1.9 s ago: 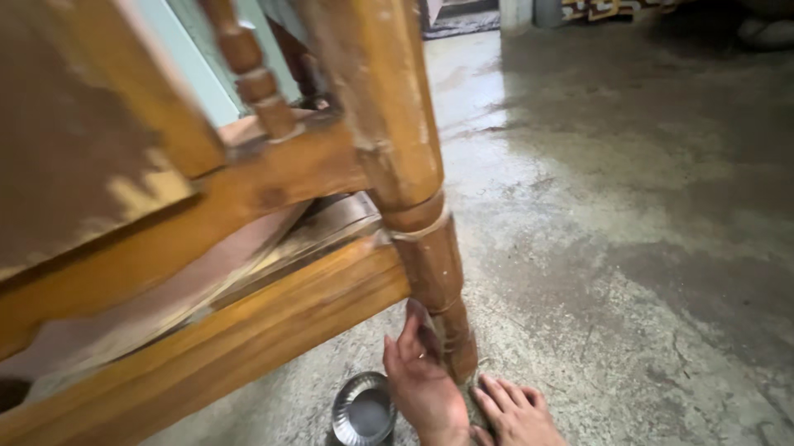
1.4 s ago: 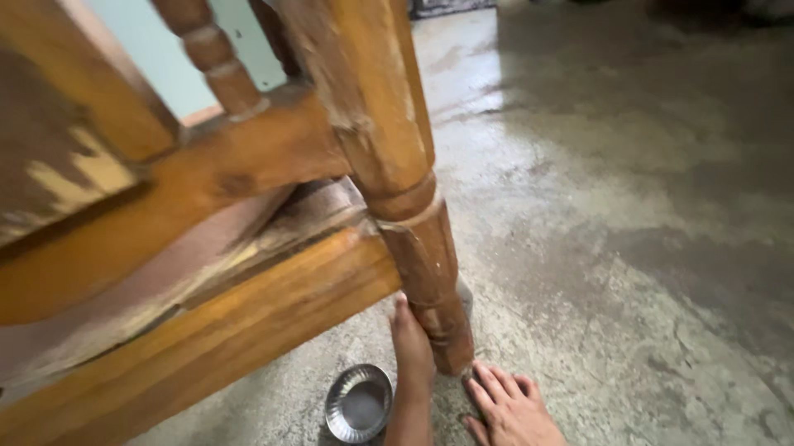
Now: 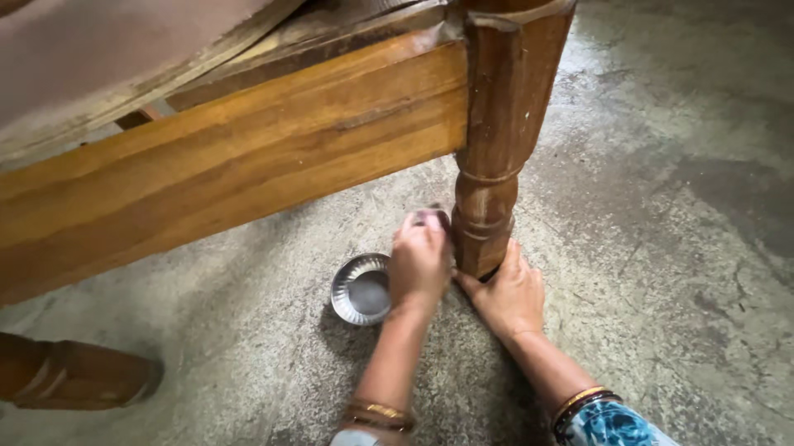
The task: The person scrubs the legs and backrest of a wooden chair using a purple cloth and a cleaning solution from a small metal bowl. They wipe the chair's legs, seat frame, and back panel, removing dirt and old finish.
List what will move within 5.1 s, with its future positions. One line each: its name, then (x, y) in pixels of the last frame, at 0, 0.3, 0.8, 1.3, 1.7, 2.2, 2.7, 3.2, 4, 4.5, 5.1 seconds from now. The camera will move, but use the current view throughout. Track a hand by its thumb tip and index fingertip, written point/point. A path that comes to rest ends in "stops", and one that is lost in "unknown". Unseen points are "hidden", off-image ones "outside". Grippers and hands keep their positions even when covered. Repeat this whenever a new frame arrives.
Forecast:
purple cloth: (434, 218) (441, 208) (517, 227) (535, 218) (517, 229) (436, 216) (432, 220) (519, 199) (443, 251) (479, 271) (505, 233)
left hand: (414, 203)/(432, 224) (439, 210)/(455, 195) (441, 198)/(463, 197) (439, 163)/(469, 160) (439, 197)/(466, 197) (430, 217)/(445, 208) (425, 223)/(446, 219) (431, 171)/(461, 181) (477, 280)/(461, 263) (522, 324)/(497, 269) (517, 252)/(457, 213)
right hand: (459, 275)/(498, 245) (469, 269)/(496, 243) (460, 273)/(499, 246) (448, 274)/(487, 248) (453, 270)/(489, 246) (455, 269)/(490, 241) (455, 270)/(484, 248) (450, 274)/(488, 255) (470, 271)/(489, 247) (502, 288)/(490, 281) (524, 190)/(519, 188)

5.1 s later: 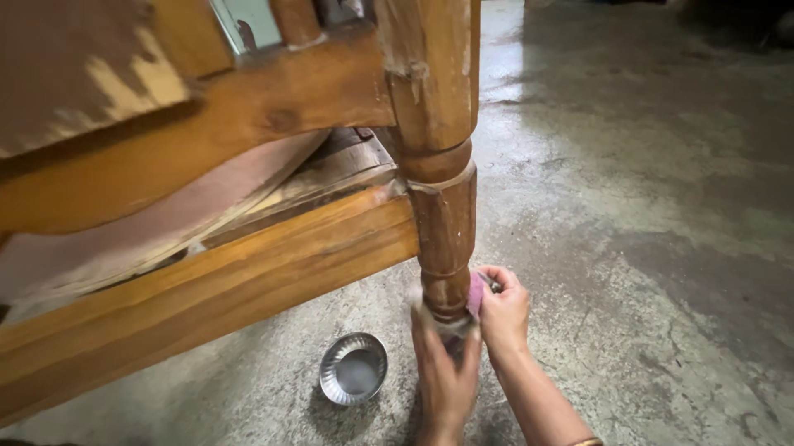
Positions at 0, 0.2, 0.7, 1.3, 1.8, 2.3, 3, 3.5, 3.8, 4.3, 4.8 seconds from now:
purple cloth: (464, 310) (462, 317) (456, 309) (454, 309) (449, 296) (433, 303) (437, 298) (444, 309) (446, 329) (447, 321) (436, 292)
left hand: (473, 326)/(423, 296) (408, 283)/(419, 260) (407, 260)/(413, 271) (401, 259)/(423, 252) (432, 311)/(433, 302) (464, 353)/(428, 316) (458, 369)/(418, 324) (459, 362)/(422, 322) (456, 369)/(419, 329) (456, 369)/(421, 333) (462, 363)/(423, 331)
right hand: (477, 272)/(473, 271) (484, 264)/(478, 260) (498, 264)/(496, 258) (440, 305)/(425, 273) (418, 291)/(462, 255) (412, 311)/(456, 277) (405, 305)/(451, 271) (415, 316)/(458, 281) (418, 331)/(456, 302) (409, 320)/(457, 283) (407, 298)/(439, 256)

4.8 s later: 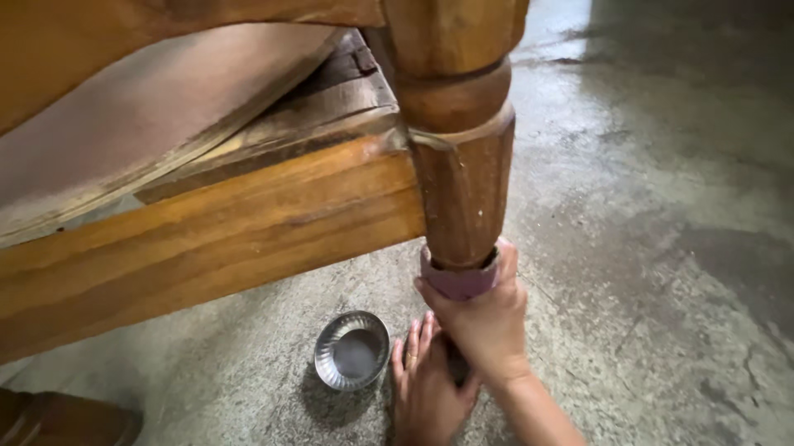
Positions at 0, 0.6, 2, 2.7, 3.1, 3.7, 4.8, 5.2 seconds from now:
purple cloth: (460, 281) (461, 263) (473, 262) (469, 271) (476, 263) (458, 273) (482, 313) (471, 311)
left hand: (484, 362)/(443, 320) (483, 351)/(441, 307) (494, 362)/(448, 320) (508, 332)/(444, 298) (484, 324)/(442, 294) (469, 321)/(438, 296) (479, 324)/(445, 292) (458, 311)/(443, 290)
right hand: (423, 285)/(469, 238) (429, 263)/(472, 228) (452, 269)/(460, 232) (456, 280)/(440, 233) (424, 246)/(463, 226) (410, 273)/(461, 231) (469, 336)/(457, 292) (438, 323)/(456, 278)

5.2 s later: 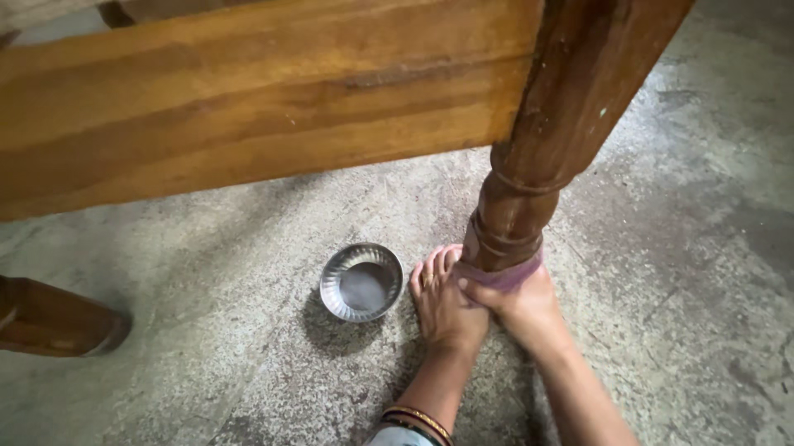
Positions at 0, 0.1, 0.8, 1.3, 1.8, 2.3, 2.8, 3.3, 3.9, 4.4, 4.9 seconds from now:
purple cloth: (501, 275) (503, 278) (521, 303) (517, 260) outside (536, 235) outside outside outside hidden hidden
wooden chair: (310, 93) (310, 93) (310, 93) (310, 93) (310, 93) (310, 93) (310, 93) (310, 93) outside outside hidden
left hand: (479, 274)/(466, 249) (475, 272)/(465, 246) (491, 310)/(466, 259) (527, 280)/(518, 275) outside (532, 215)/(512, 229) (651, 35)/(657, 26) outside unknown
right hand: (462, 281)/(489, 237) (459, 276)/(505, 239) (508, 316)/(527, 295) (546, 313)/(543, 283) (642, 38)/outside (544, 248)/(555, 231) outside outside outside unknown

